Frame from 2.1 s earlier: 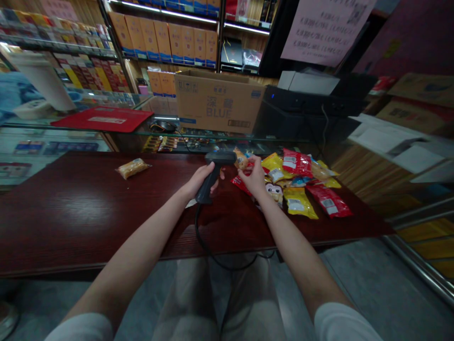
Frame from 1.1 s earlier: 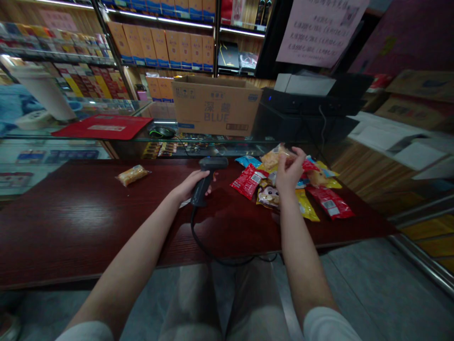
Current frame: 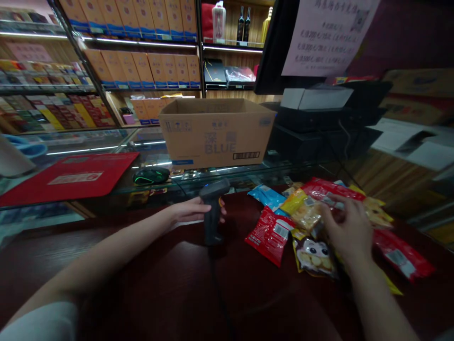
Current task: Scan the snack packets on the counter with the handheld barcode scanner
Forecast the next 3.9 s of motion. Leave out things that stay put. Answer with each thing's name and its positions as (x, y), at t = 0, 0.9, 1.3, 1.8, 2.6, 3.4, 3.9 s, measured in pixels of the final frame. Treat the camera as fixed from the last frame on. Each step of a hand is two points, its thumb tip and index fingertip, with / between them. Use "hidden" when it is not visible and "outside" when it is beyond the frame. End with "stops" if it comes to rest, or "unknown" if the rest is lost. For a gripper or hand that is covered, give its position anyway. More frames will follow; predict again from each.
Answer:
black handheld barcode scanner: (212, 208) (212, 205) (252, 226) (239, 235) (285, 242) (314, 275) (301, 275)
clear-wrapped golden pastry: (119, 235) (119, 235) (119, 235) (119, 235) (119, 235) (119, 235) (153, 226)
left hand: (210, 208)/(223, 204) (207, 204)/(223, 203) (252, 222)/(267, 224) (239, 221)/(249, 226) (291, 236)/(281, 226) (208, 238)/(208, 231) (153, 243)/(151, 226)
right hand: (323, 204)/(325, 198) (317, 207)/(321, 203) (316, 206)/(319, 200) (305, 208)/(306, 199) (292, 265)/(283, 233) (311, 276)/(302, 273) (306, 281)/(294, 274)

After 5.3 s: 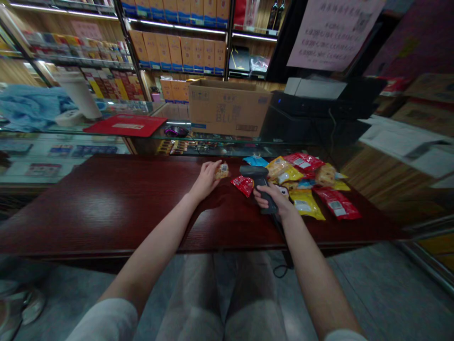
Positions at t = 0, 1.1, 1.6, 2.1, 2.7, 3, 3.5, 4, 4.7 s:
black handheld barcode scanner: (263, 187) (267, 183) (296, 201) (296, 199) (295, 200) (295, 201) (290, 201) stops
clear-wrapped golden pastry: (221, 171) (226, 176) (236, 176) (261, 162) stops
left hand: (218, 179)/(222, 161) (225, 183)/(223, 172) (236, 180)/(233, 175) (262, 172)/(262, 173) (238, 180)/(232, 170) (243, 184)/(237, 174) (247, 190)/(238, 178) stops
right hand: (256, 187)/(260, 190) (261, 186)/(265, 189) (292, 205)/(290, 206) (295, 201)/(290, 202) (292, 201)/(290, 202) (292, 203)/(289, 204) (286, 202)/(285, 203) stops

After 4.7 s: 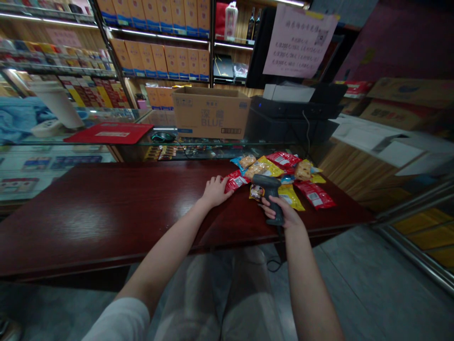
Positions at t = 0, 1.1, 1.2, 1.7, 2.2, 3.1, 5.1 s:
clear-wrapped golden pastry: (248, 161) (248, 161) (248, 161) (248, 161) (250, 159) (198, 174) (160, 183)
red snack packet: (236, 181) (236, 181) (236, 181) (236, 181) (236, 181) (236, 181) (225, 170)
left hand: (233, 191)/(228, 178) (233, 190)/(228, 178) (233, 191)/(228, 178) (236, 187)/(228, 178) (246, 168)/(243, 159) (198, 177)/(191, 172) (223, 168)/(219, 169)
right hand: (267, 197)/(269, 199) (267, 197)/(269, 199) (267, 197)/(269, 198) (268, 197)/(268, 198) (269, 196)/(270, 199) (268, 198)/(268, 200) (263, 193)/(261, 193)

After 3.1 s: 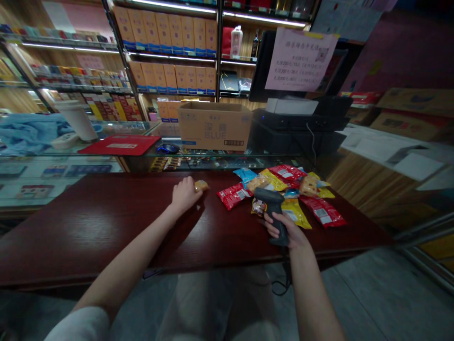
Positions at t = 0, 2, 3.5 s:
black handheld barcode scanner: (275, 212) (269, 208) (252, 199)
clear-wrapped golden pastry: (199, 187) (162, 195) (162, 195)
red snack packet: (233, 195) (227, 184) (218, 184)
left hand: (199, 189)/(193, 184) (225, 181)/(220, 181) (219, 188)/(219, 179)
right hand: (270, 214)/(271, 216) (265, 209)/(263, 208) (245, 200)/(245, 199)

